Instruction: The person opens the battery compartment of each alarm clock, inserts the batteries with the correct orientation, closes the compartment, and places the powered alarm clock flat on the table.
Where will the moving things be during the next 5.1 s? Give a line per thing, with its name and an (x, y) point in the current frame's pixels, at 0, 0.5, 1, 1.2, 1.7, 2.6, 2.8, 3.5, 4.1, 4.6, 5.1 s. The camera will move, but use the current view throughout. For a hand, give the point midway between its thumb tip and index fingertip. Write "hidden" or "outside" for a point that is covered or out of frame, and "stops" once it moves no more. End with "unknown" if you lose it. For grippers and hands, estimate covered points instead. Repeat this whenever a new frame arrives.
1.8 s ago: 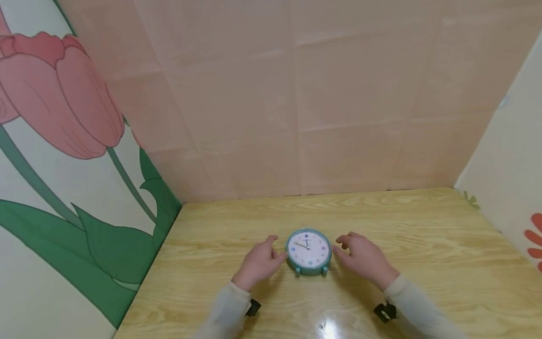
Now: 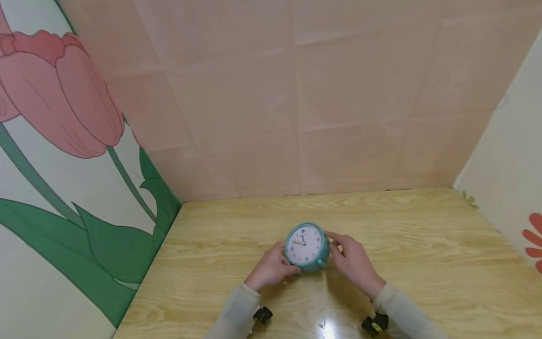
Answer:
left hand: (305, 258) (309, 260) (314, 263) (314, 264) (313, 234) (311, 236) (307, 236) (303, 235) (304, 236) (306, 240) (302, 244)
right hand: (338, 239) (334, 235) (327, 235) (327, 236) (321, 240) (317, 244) (316, 246) (313, 260) (311, 262) (312, 264) (315, 261)

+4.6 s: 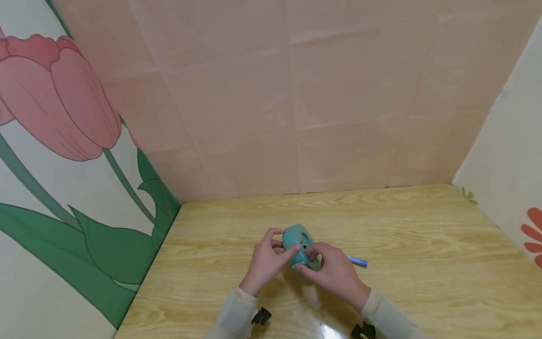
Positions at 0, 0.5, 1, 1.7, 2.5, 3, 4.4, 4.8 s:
teal round alarm clock: (298, 248) (301, 250) (304, 255) (307, 260) stops
left hand: (303, 238) (300, 243) (300, 249) (305, 257) (305, 256) (306, 258) stops
right hand: (309, 263) (313, 260) (322, 261) (321, 267) stops

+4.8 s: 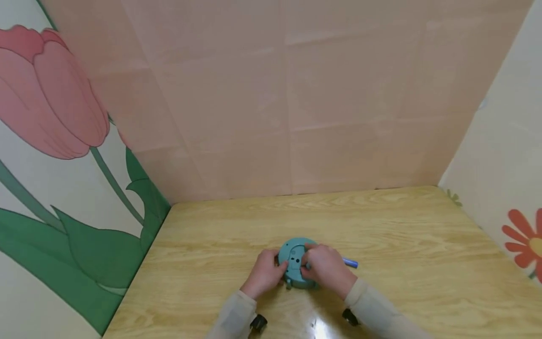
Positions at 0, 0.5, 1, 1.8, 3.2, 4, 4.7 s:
teal battery compartment cover: (300, 266) (300, 266) (299, 266) (300, 265) (299, 264) (321, 247) (338, 246)
right hand: (312, 269) (314, 269) (312, 269) (312, 267) (312, 266) (336, 246) (351, 245)

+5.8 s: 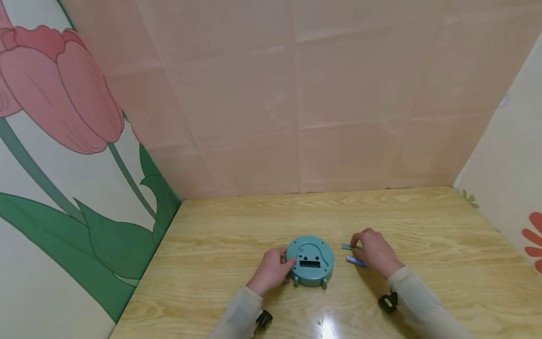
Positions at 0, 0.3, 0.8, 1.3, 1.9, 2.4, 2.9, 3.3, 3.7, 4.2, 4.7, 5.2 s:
blue AA battery: (356, 262) (356, 262) (356, 262) (351, 258) (349, 257) (349, 255) (349, 255) (347, 251) (339, 243) (324, 245) (312, 254) (311, 258)
right hand: (363, 250) (363, 250) (360, 250) (359, 260) (355, 258) (356, 257) (355, 258) (353, 253) (345, 243) (329, 247) (319, 256) (315, 260)

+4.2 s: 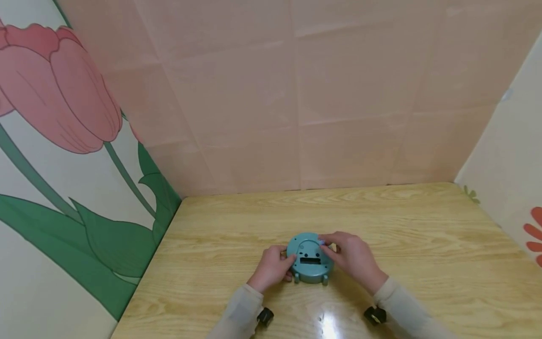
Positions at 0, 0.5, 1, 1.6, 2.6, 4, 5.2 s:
blue AA battery: (324, 243) (312, 252) (311, 256) (311, 259) (310, 259) hidden hidden
right hand: (329, 244) (319, 253) (315, 257) (310, 260) (319, 245) (317, 245) (312, 244)

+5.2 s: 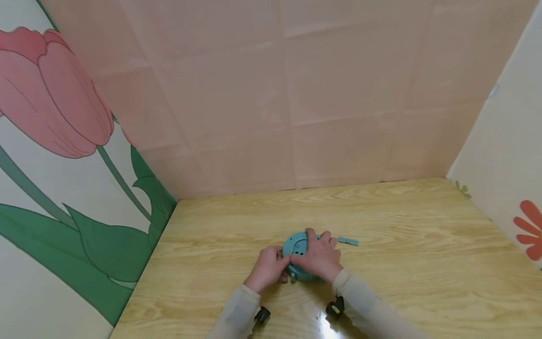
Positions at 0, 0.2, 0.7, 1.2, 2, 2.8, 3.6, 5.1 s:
teal battery compartment cover: (348, 241) (348, 241) (348, 241) (348, 241) hidden (347, 239) (347, 238) (303, 259)
right hand: (308, 243) (308, 243) (311, 244) (313, 244) (334, 236) (360, 243) (361, 244) (317, 264)

